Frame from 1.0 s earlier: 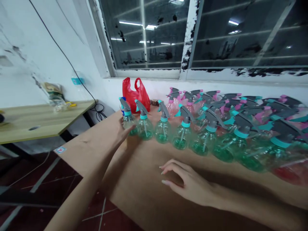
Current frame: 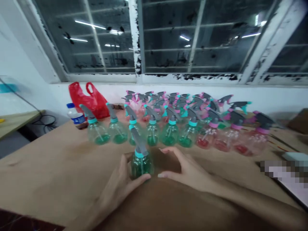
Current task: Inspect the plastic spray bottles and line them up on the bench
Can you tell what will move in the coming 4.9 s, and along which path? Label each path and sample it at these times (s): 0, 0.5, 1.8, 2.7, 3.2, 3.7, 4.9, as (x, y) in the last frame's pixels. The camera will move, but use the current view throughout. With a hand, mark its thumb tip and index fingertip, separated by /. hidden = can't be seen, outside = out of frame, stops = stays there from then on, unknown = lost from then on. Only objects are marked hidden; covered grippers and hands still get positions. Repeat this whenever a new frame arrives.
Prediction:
green spray bottle with grey and teal trigger head: (127, 149) (216, 156) (222, 144) stops
right hand: (163, 176)/(164, 152) (206, 156)/(206, 134) (210, 138)/(209, 134) (212, 137)/(215, 139) (211, 138)/(207, 133) stops

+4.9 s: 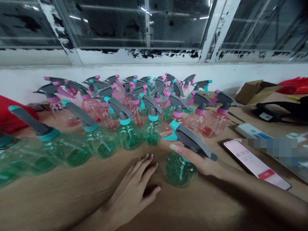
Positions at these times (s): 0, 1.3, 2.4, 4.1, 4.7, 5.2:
right hand: (172, 149)/(168, 139) (172, 148)/(170, 141) (173, 148)/(169, 141) (173, 147)/(169, 140) (173, 148)/(161, 132) (173, 148)/(162, 142)

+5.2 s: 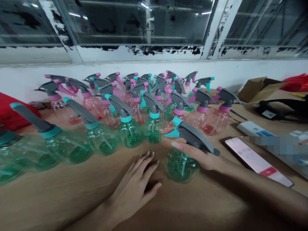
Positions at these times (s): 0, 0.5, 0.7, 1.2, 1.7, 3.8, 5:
green spray bottle with grey and teal trigger head: (184, 159) (184, 159) (184, 158) (185, 158) (186, 158) hidden outside
right hand: (174, 145)/(163, 139) (173, 144)/(174, 142) (173, 142)/(171, 140) (174, 145)/(166, 132) (174, 145)/(168, 134) unknown

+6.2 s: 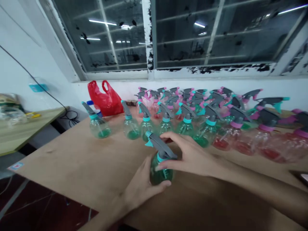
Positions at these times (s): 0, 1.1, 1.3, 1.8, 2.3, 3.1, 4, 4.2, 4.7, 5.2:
green spray bottle with grey and teal trigger head: (161, 167) (217, 148) (217, 148) (218, 145) (219, 145) (219, 145) (219, 145) (219, 145) (221, 149) (221, 149)
left hand: (167, 181)/(159, 152) (204, 185)/(200, 151) (201, 180)/(198, 154) (200, 180)/(197, 153) (199, 179)/(196, 153) (199, 179)/(198, 153) (199, 178)/(199, 153) (199, 179)/(198, 153) stops
right hand: (158, 166)/(159, 142) (207, 138)/(204, 134) (207, 138)/(204, 133) (209, 140)/(204, 132) (209, 137)/(205, 135) (209, 139)/(203, 132) (209, 141)/(202, 131) (208, 142)/(201, 129) (208, 139)/(209, 141) (209, 140)/(204, 132)

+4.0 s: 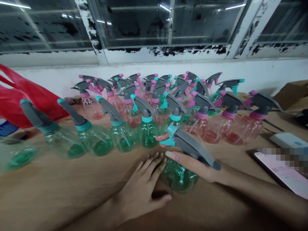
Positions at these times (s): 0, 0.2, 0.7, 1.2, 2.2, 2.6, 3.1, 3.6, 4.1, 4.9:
right hand: (170, 157)/(161, 142) (169, 159)/(158, 139) (168, 153)/(171, 155) (169, 156)/(164, 142) (168, 156)/(162, 143) (169, 155)/(163, 143) (170, 156)/(167, 152) (171, 150)/(165, 140) stops

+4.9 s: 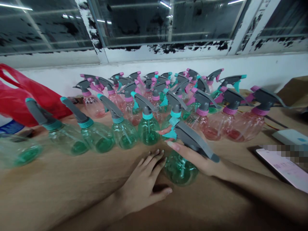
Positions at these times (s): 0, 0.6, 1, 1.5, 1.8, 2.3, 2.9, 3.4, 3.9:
right hand: (169, 147)/(164, 136) (170, 146)/(164, 135) (172, 146)/(173, 148) (169, 147)/(164, 135) (170, 146)/(164, 135) (169, 146)/(164, 135) (169, 147)/(164, 136) (170, 146)/(164, 136) (171, 145)/(168, 141)

